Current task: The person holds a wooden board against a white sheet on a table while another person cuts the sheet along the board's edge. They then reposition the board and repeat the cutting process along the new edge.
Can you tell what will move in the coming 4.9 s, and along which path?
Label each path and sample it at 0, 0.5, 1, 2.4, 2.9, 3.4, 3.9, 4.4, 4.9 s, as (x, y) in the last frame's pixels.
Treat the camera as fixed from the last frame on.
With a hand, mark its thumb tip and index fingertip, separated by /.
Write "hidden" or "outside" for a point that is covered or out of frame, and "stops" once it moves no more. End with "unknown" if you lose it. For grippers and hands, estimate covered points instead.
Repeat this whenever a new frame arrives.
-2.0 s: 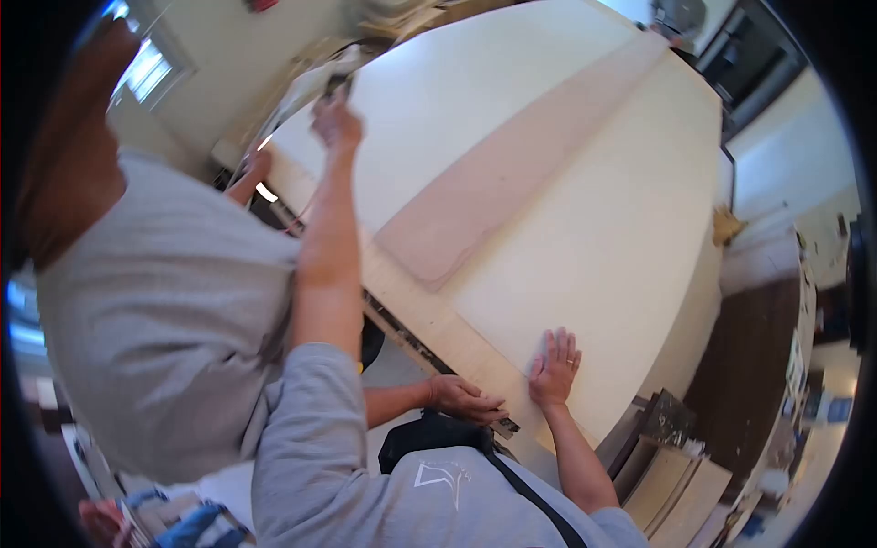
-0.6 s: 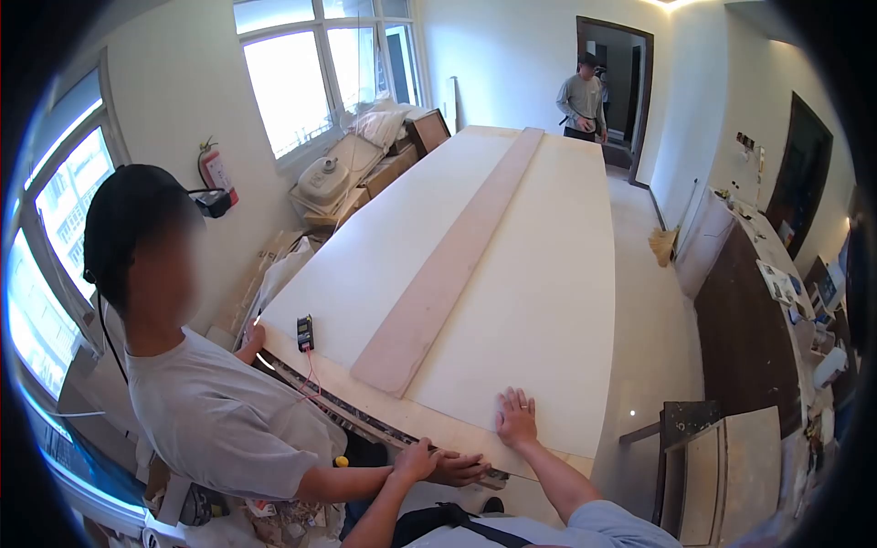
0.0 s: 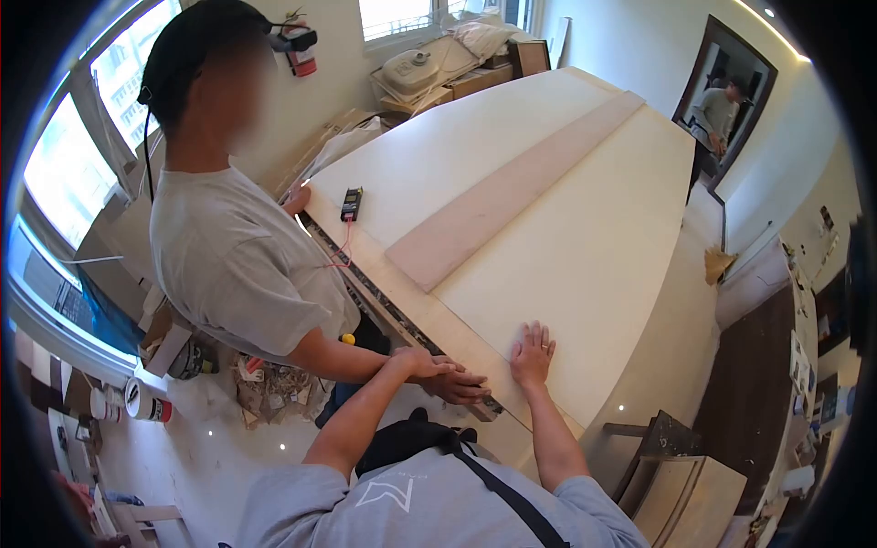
left hand: (453, 369)/(432, 364) (395, 398)/(389, 375) (361, 347)/(347, 333) (388, 260)/(387, 256) (383, 260)/(384, 252) (389, 265)/(386, 252) (387, 263)/(386, 252) (386, 260)/(387, 255) (392, 257)/(389, 255)
right hand: (517, 344)/(527, 325) (520, 348)/(529, 329) (510, 385)/(518, 364) (439, 319)/(453, 299) (436, 318)/(449, 298) (439, 317)/(452, 300) (439, 318)/(452, 300) (440, 318)/(453, 302) (441, 307)/(457, 289)

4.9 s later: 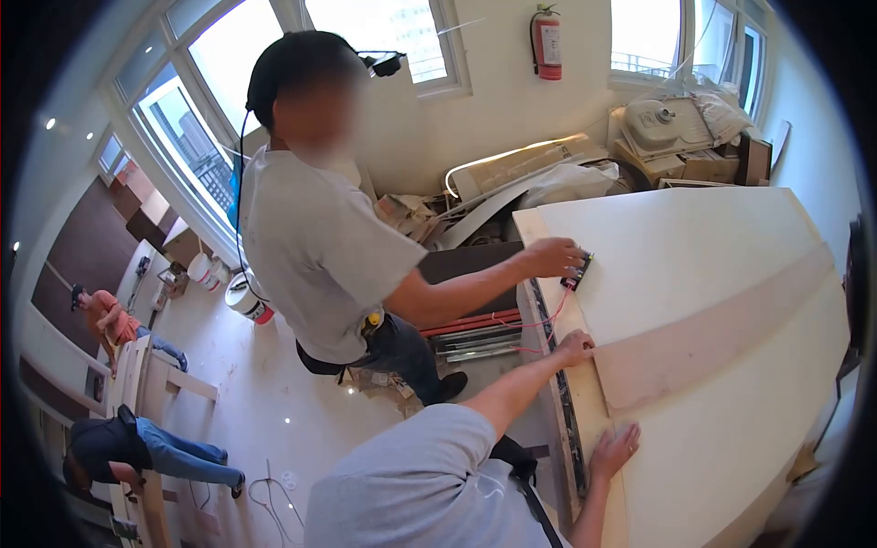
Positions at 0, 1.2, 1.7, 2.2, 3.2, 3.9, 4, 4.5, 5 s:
long pinkish wooden board: (726, 329) (726, 329) (726, 329) (705, 343) (682, 361) (681, 361) (681, 362) (724, 322) (727, 322)

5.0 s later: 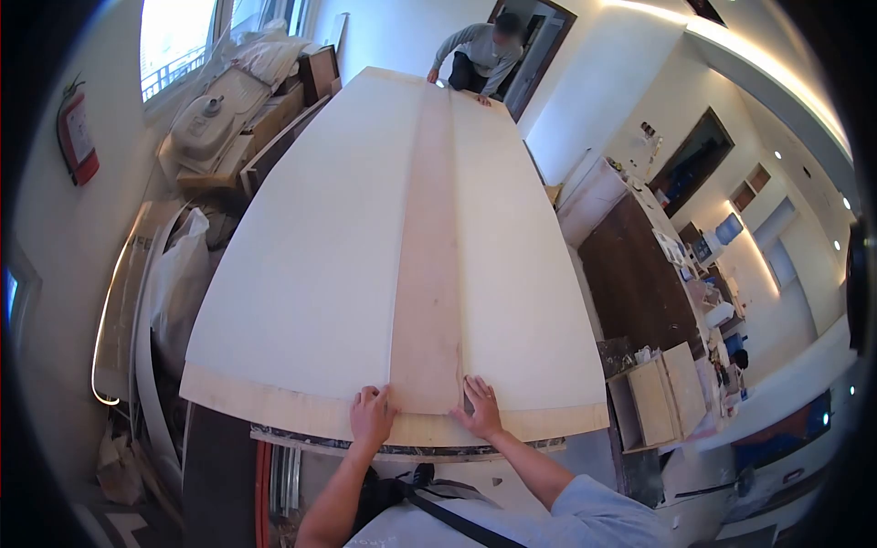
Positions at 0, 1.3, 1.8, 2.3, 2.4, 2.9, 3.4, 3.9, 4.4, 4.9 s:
long pinkish wooden board: (430, 240) (400, 309) (385, 326) (409, 305) (424, 307) (461, 268) (452, 270) (437, 290) (421, 297) (453, 270)
left hand: (397, 409)/(388, 387) (390, 413)/(381, 404) (391, 409)/(363, 387) (392, 412)/(385, 398) (393, 413)/(387, 397) (396, 421)/(396, 398) (424, 430)/(420, 402) stops
right hand: (452, 409)/(468, 380) (430, 383)/(430, 360) stops

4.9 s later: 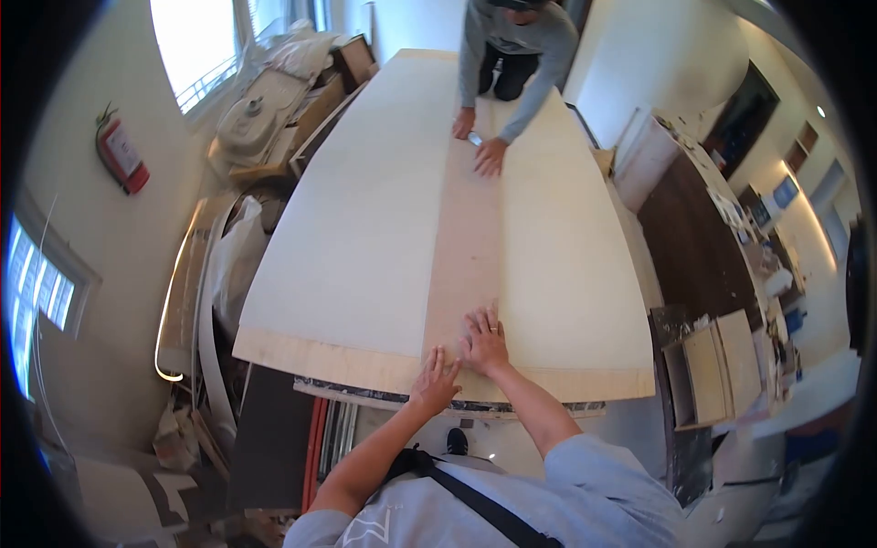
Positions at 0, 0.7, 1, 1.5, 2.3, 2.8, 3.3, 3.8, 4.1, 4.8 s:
long pinkish wooden board: (469, 219) (477, 221) (475, 222) (482, 220) (460, 246) (454, 249) (453, 255) stops

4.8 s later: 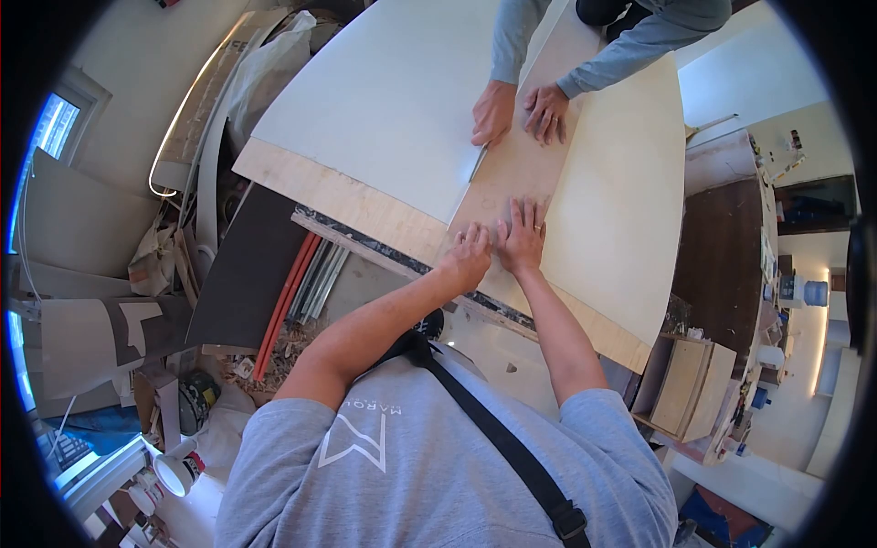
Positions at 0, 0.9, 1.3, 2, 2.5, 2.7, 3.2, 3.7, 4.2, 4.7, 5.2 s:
long pinkish wooden board: (528, 137) (536, 132) (559, 132) (567, 135) (569, 135) (569, 136) (567, 135) (550, 134) (538, 137) stops

